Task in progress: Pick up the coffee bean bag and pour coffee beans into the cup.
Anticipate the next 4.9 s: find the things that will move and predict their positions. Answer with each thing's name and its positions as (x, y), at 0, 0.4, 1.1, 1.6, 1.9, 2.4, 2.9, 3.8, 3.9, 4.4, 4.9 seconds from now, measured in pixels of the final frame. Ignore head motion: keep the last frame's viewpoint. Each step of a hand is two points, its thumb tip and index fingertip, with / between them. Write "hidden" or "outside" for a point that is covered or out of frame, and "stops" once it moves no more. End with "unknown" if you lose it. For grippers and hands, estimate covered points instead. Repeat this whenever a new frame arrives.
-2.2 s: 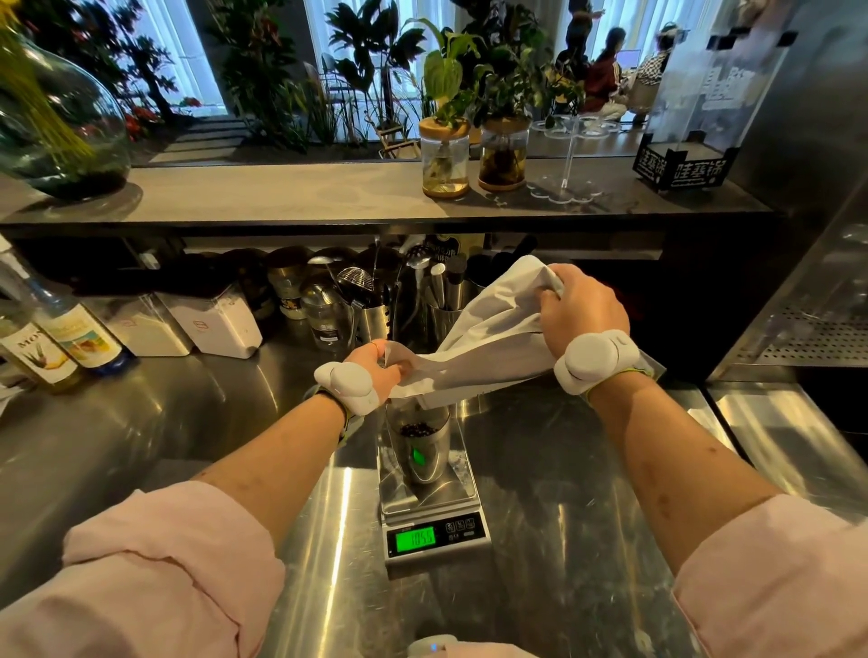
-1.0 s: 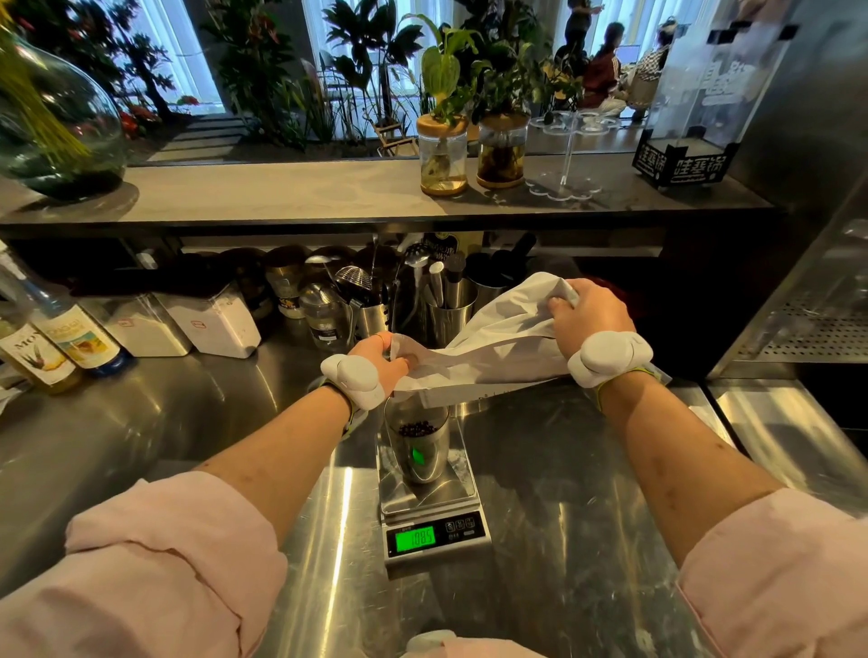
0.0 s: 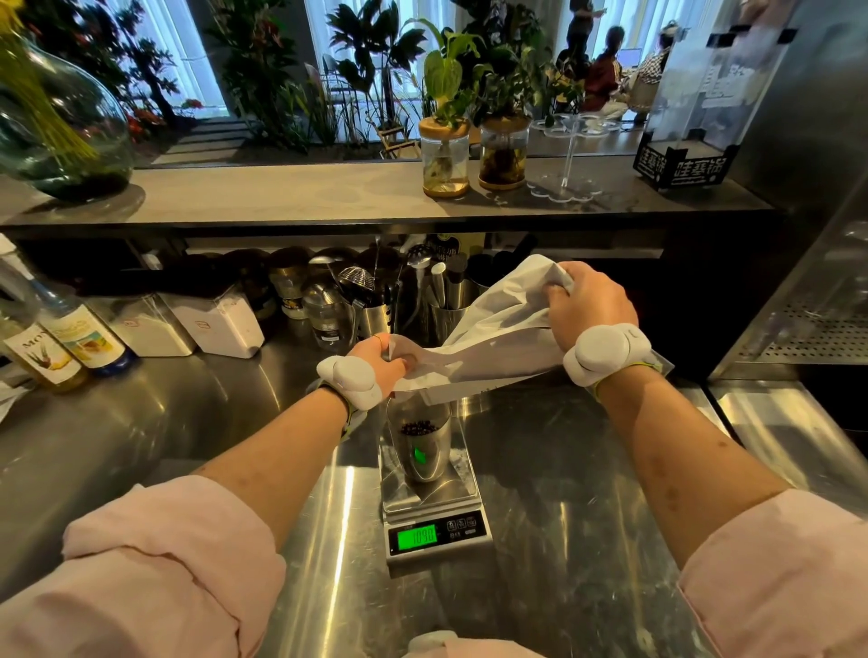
white coffee bean bag: (500, 336) (500, 332) (497, 330) (498, 334) (504, 342) (510, 361) (509, 371) (524, 315) (528, 310) (525, 237) (300, 255)
left hand: (409, 355)/(406, 345) (407, 361)/(408, 350) (403, 364)/(405, 353) (406, 364)/(405, 353) (408, 356)/(411, 347) (438, 330)/(433, 329) (453, 316)/(449, 317) (482, 251)/(485, 245) (485, 240)/(488, 233) (469, 112)/(484, 115) (196, 122)/(201, 133)
right hand: (556, 275)/(548, 276) (554, 270)/(546, 264) (545, 271)/(543, 255) (553, 274)/(548, 258) (561, 289)/(552, 289) (575, 336)/(573, 341) (572, 364)/(573, 371) (546, 388)/(543, 395) (546, 386)/(540, 389) (528, 329)/(494, 347) (358, 325)/(354, 342)

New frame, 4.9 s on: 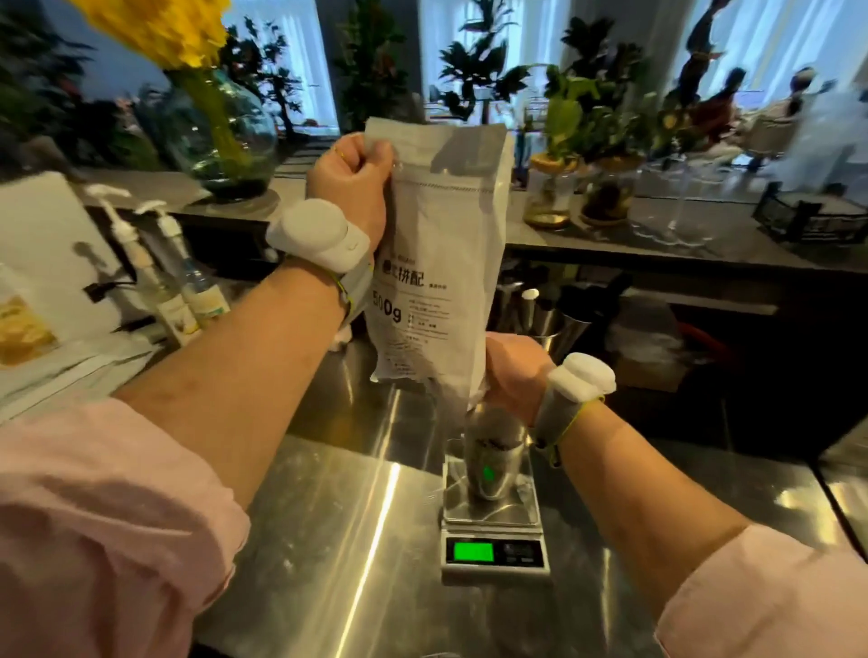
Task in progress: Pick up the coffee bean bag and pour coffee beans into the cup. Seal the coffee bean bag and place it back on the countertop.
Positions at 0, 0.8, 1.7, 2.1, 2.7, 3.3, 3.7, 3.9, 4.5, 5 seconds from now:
white coffee bean bag: (434, 265) (356, 453) (365, 464) (362, 468) (363, 468) (368, 457) (368, 453) (369, 452) (387, 385) (407, 373)
left hand: (383, 148)/(391, 158) (315, 420)/(323, 413) (324, 432)/(332, 420) (320, 429)/(327, 428) (329, 431)/(326, 431) (332, 421)/(336, 407) (332, 415)/(339, 396) (333, 415)/(342, 395) (357, 348)/(363, 340) (376, 339)/(380, 335)
right hand: (467, 334)/(457, 350) (371, 405)/(371, 422) (344, 427)/(352, 410) (334, 427)/(340, 423) (326, 428)/(337, 417) (375, 419)/(385, 415) (397, 411)/(405, 407) (393, 417)/(400, 408) (416, 349)/(415, 348) (449, 343)/(435, 336)

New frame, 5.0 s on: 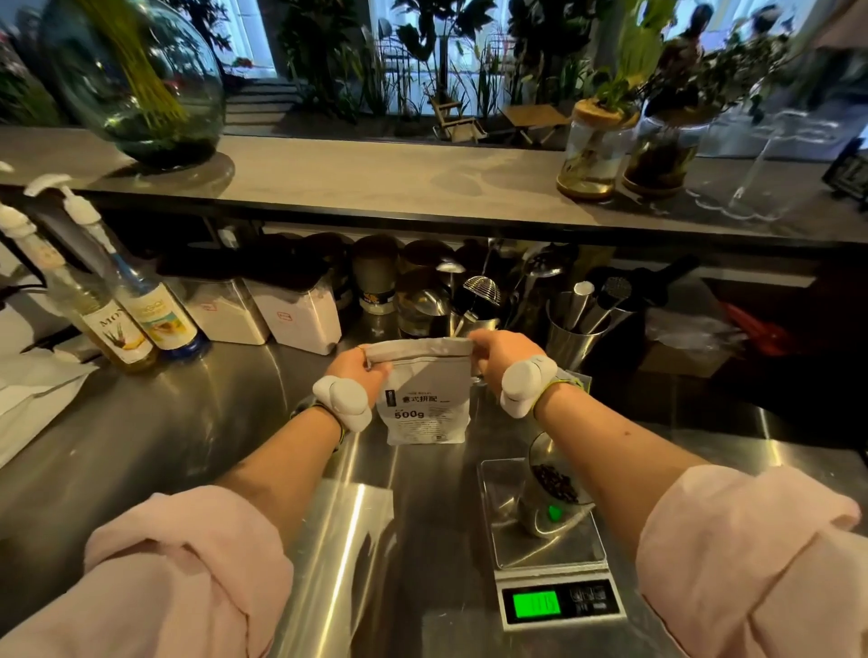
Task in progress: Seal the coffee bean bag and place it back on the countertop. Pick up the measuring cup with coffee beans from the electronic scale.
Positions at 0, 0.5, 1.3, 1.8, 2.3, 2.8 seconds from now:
clear measuring cup: (557, 484) (557, 484) (574, 496) (566, 496) (691, 508) (707, 536)
left hand: (386, 361)/(388, 352) (387, 368)/(362, 350) (524, 442)/(527, 450) (515, 445)/(507, 445) (649, 451)/(633, 454) (674, 483)/(646, 484)
right hand: (481, 359)/(460, 349) (533, 363)/(530, 348) (587, 521)/(583, 454) (574, 519)/(573, 452) (687, 535)/(682, 470) (705, 561)/(699, 499)

